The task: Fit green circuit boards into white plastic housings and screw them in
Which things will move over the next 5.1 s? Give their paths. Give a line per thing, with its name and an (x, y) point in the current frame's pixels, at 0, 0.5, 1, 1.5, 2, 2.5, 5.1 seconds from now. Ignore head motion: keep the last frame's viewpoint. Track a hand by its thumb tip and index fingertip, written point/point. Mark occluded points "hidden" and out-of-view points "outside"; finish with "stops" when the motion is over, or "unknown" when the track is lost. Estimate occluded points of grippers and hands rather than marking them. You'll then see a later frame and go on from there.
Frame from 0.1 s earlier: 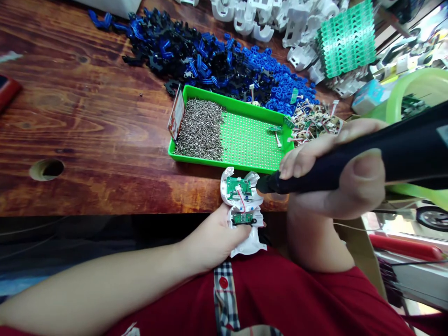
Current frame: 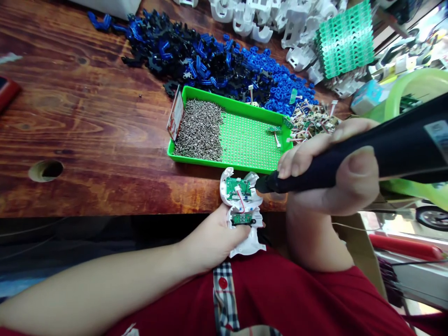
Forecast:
black electric screwdriver: (354, 161) (387, 151) (365, 187) (333, 179) (327, 177) (369, 159) hidden
right hand: (352, 152)/(346, 144) outside/(416, 106) outside/(418, 138) unknown

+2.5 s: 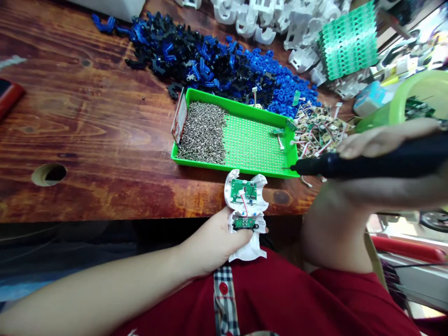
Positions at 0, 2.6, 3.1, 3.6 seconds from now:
black electric screwdriver: (378, 163) hidden hidden (408, 122)
left hand: (261, 235)/(264, 215) (260, 236)/(260, 210) (262, 239)/(259, 207) (265, 241)/(265, 216)

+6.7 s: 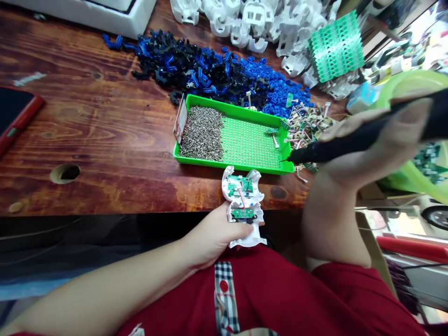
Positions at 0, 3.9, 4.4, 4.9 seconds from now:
black electric screwdriver: (374, 133) hidden hidden (391, 147)
white plastic housing with wired circuit boards: (244, 206) (246, 206) (247, 212) (256, 219)
left hand: (259, 231)/(262, 212) (261, 229)/(264, 197) (257, 235)/(257, 210) (256, 247)/(261, 213)

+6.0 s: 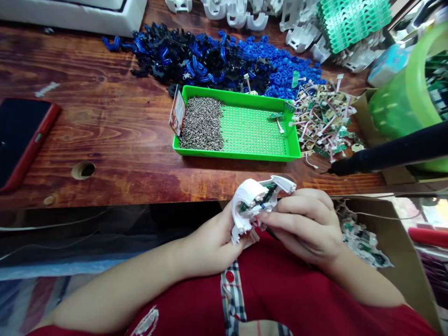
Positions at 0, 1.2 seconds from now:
white plastic housing with wired circuit boards: (258, 205) (265, 216)
left hand: (255, 236)/(262, 196) (244, 242)/(250, 184)
right hand: (272, 220)/(263, 219) (261, 239)/(262, 212)

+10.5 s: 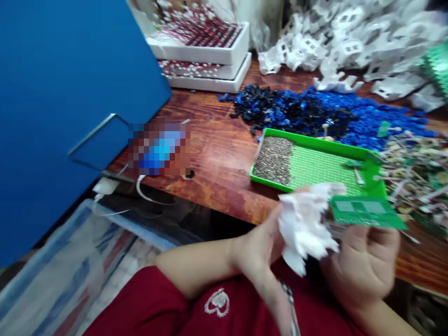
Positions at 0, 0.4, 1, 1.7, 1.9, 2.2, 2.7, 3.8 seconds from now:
white plastic housing: (308, 227) (282, 253) (301, 222) (292, 229) (289, 228) (289, 231) (295, 231) (283, 231)
green circuit board: (365, 212) (343, 235) (319, 220) (299, 208) (295, 209) (293, 213) (297, 217) (286, 207)
left hand: (301, 295)/(311, 188) (265, 238)/(309, 272) (307, 253)/(308, 217) (301, 219)/(303, 206) (301, 220)/(301, 206) (296, 218)/(294, 206) (298, 225)/(296, 207) (280, 243)/(290, 209)
right hand: (351, 224)/(358, 210) (321, 245)/(322, 252) unknown

